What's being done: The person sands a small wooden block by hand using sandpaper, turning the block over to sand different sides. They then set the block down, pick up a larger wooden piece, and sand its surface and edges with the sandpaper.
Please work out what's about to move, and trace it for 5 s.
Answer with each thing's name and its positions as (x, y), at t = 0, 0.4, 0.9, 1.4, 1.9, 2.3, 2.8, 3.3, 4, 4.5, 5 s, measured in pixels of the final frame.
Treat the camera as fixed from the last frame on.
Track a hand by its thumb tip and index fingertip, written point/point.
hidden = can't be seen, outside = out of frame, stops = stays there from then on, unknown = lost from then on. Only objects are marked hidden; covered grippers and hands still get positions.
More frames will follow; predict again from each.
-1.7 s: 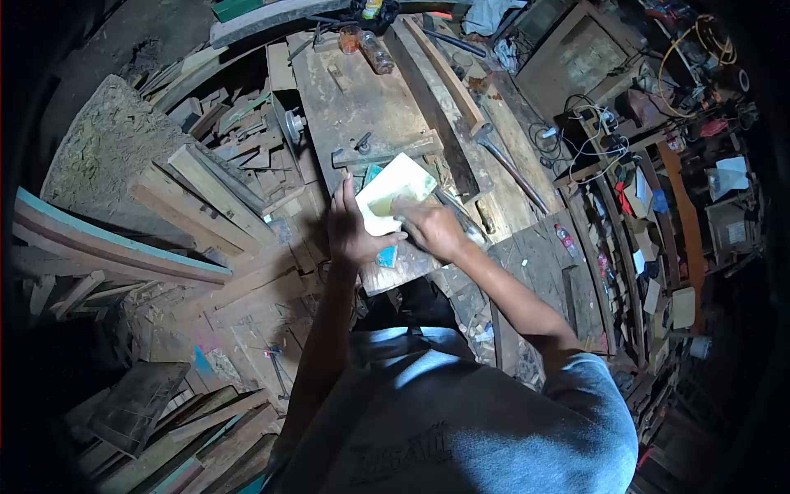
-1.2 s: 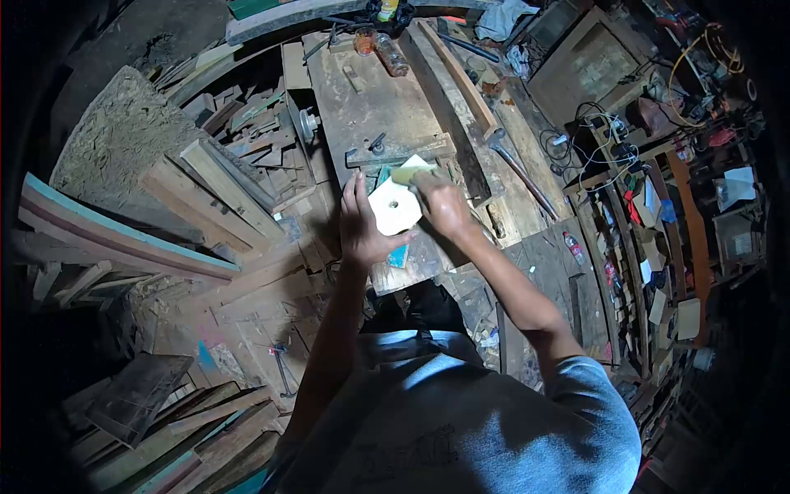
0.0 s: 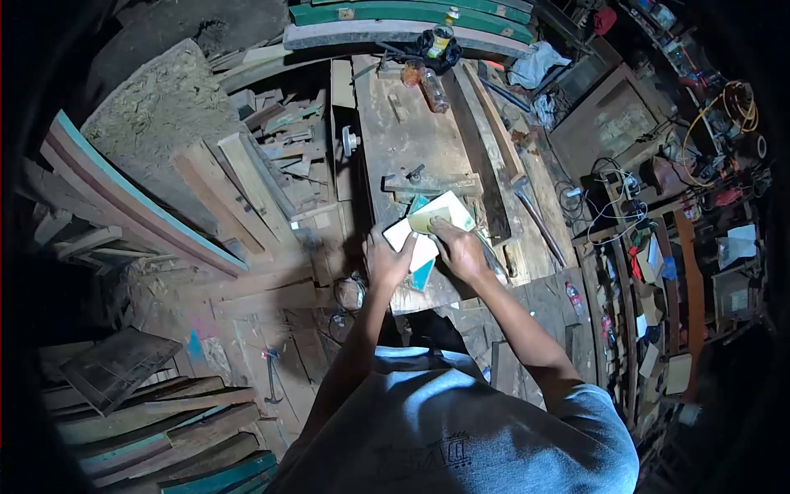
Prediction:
pale wooden block with a hole: (427, 230) (410, 231) (411, 240) (423, 235) stops
sandpaper sheet: (428, 221) (440, 215) (411, 236) (414, 250) (431, 238) (436, 242) (420, 257) (431, 251) (454, 222) (456, 222) (432, 245)
left hand: (416, 237)/(378, 219) (376, 222)/(371, 233) (368, 241)/(369, 247) (378, 228)/(377, 242) (378, 227)/(378, 240) stops
right hand: (441, 231)/(438, 219) (446, 238)/(441, 224) (428, 255)/(414, 241) (437, 261)/(421, 250) (449, 256)/(439, 246) (451, 258)/(442, 249) (443, 267)/(431, 260) (454, 260)/(443, 251) (460, 250)/(450, 238) (461, 252)/(451, 241) (454, 260)/(443, 249)

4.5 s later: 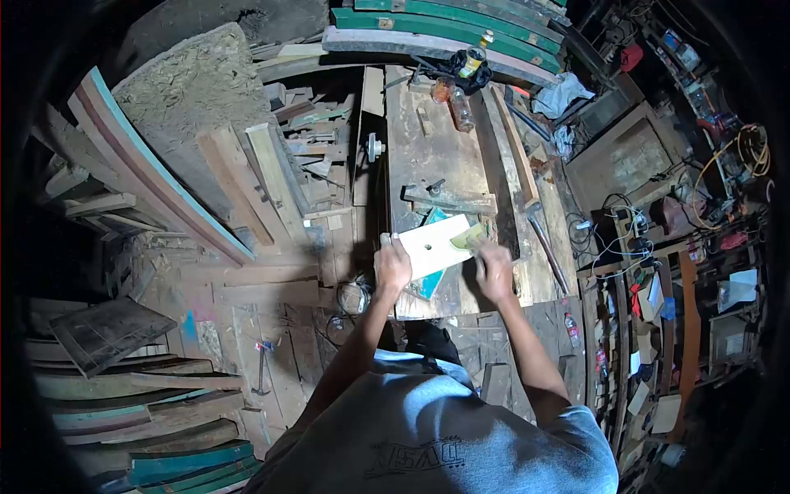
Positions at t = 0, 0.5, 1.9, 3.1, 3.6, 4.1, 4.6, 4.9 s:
pale wooden block with a hole: (433, 246) (436, 246) (433, 245) (431, 233) (432, 228) (442, 224) (439, 230) (440, 234)
sandpaper sheet: (469, 237) (444, 257) (431, 235) (457, 224) (433, 237) (442, 234) (443, 239) (447, 242)
left hand: (396, 234)/(395, 244) (395, 233)/(393, 241) (395, 235)/(394, 243) (393, 234)/(391, 242) (399, 231)/(392, 238) (413, 226)/(410, 229) (391, 216)/(390, 215) (390, 215)/(403, 226)
right hand: (471, 266)/(463, 254) (463, 273)/(454, 261) (450, 255)/(440, 238) (450, 246)/(451, 251) (443, 249)/(440, 244) (459, 251)/(448, 233) (469, 253)/(453, 238) (473, 257)/(456, 244)

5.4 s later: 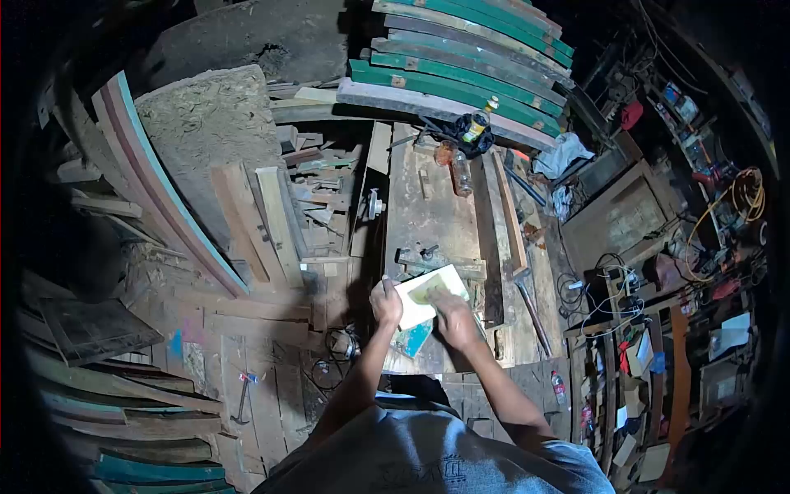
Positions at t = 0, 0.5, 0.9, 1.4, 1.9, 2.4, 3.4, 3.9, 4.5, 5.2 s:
sandpaper sheet: (427, 290) (443, 277) (426, 279) (412, 289) (416, 294) (425, 298) (447, 276) (448, 276) (447, 274) (455, 276)
right hand: (446, 308)/(438, 295) (451, 303)/(444, 287) (442, 301)/(431, 284) (434, 303)/(422, 289) (444, 311)/(433, 294) (445, 316)/(436, 298) (456, 299)/(449, 284) (447, 305)/(439, 289) (452, 299)/(446, 284) (454, 304)/(447, 288)

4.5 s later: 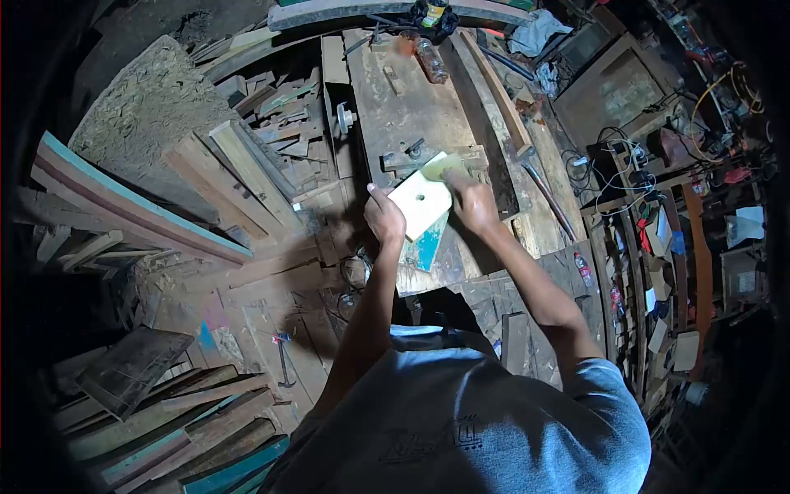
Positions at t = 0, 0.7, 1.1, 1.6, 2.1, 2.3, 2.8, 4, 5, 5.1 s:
pale wooden block with a hole: (421, 196) (424, 196) (429, 194) (431, 193) (438, 188) (437, 188) (439, 195) (434, 211) (431, 229) (424, 228)
sandpaper sheet: (442, 169) (452, 169) (423, 202) (421, 203) (502, 234) (500, 232) (510, 233) (506, 239) (432, 260) (409, 252)
left hand: (369, 182)/(391, 192) (370, 183)/(392, 194) (368, 182)/(390, 192) (373, 182)/(391, 194) (427, 191)/(415, 168) (455, 212)/(438, 175) (480, 218)/(480, 166) (443, 242)/(447, 208) (439, 260)/(430, 253) (421, 255)/(408, 246)
right hand: (456, 195)/(444, 180) (459, 200)/(447, 184) (452, 215)/(435, 200) (450, 215)/(439, 200) (517, 240)/(511, 234) (515, 237)/(505, 234) (525, 232)/(515, 234) (518, 235)/(511, 235) (456, 228)/(448, 215) (441, 258)/(438, 209)

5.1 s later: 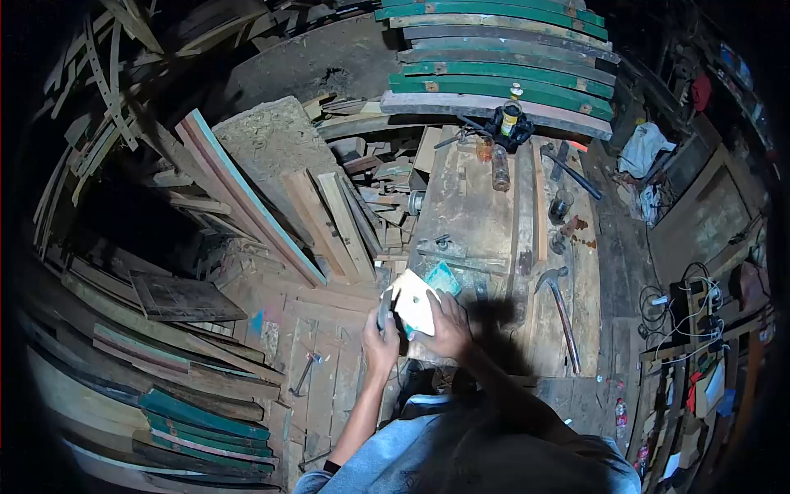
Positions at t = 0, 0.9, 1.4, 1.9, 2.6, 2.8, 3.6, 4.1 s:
pale wooden block with a hole: (413, 301) (412, 289) (417, 285) (427, 293) (431, 291) (434, 290) (441, 292) (440, 288)
sandpaper sheet: (386, 310) (416, 310) (408, 283) (406, 279) (402, 300) (413, 283) (422, 284) (425, 285)
left hand: (393, 316)/(390, 306) (407, 309)/(414, 292) (405, 296)/(411, 281) (400, 294)/(409, 277) (394, 311)/(403, 296) (406, 299)/(414, 282) (416, 298)/(422, 279) (419, 297)/(425, 278)
right hand: (418, 330)/(431, 292) (410, 336)/(429, 291) (410, 319)/(440, 280) (415, 318)/(441, 273) (409, 316)/(451, 260) (412, 309)/(456, 260) (422, 295)/(456, 271) (424, 294)/(456, 272)

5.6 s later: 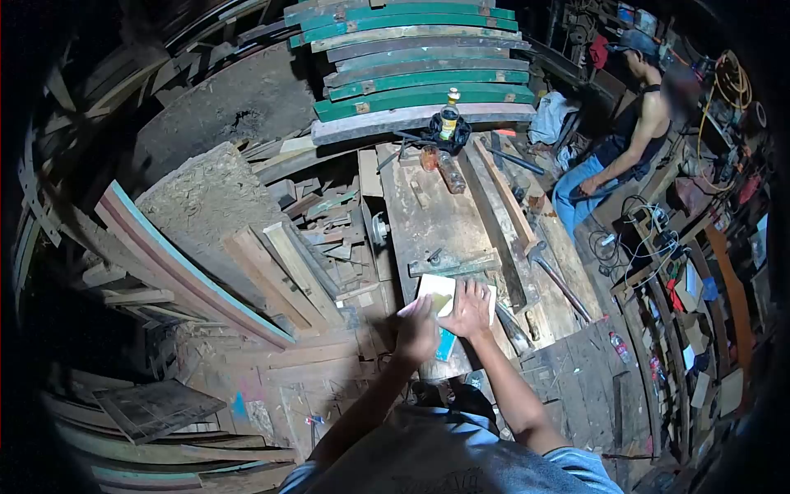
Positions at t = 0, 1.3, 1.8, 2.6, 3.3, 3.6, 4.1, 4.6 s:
sandpaper sheet: (428, 304) (438, 307) (437, 302) (431, 280) (433, 318) (428, 280) (428, 288) (432, 290)
left hand: (435, 317)/(432, 298) (442, 322)/(441, 304) (440, 315)/(444, 300) (433, 300)/(431, 279) (437, 331)/(431, 312) (434, 298)/(427, 281) (438, 305)/(431, 289) (442, 307)/(434, 290)
right hand: (436, 313)/(460, 278) (440, 307)/(462, 278) (438, 309)/(460, 277) (433, 320)/(460, 274) (456, 330)/(452, 278) (457, 325)/(458, 276) stops

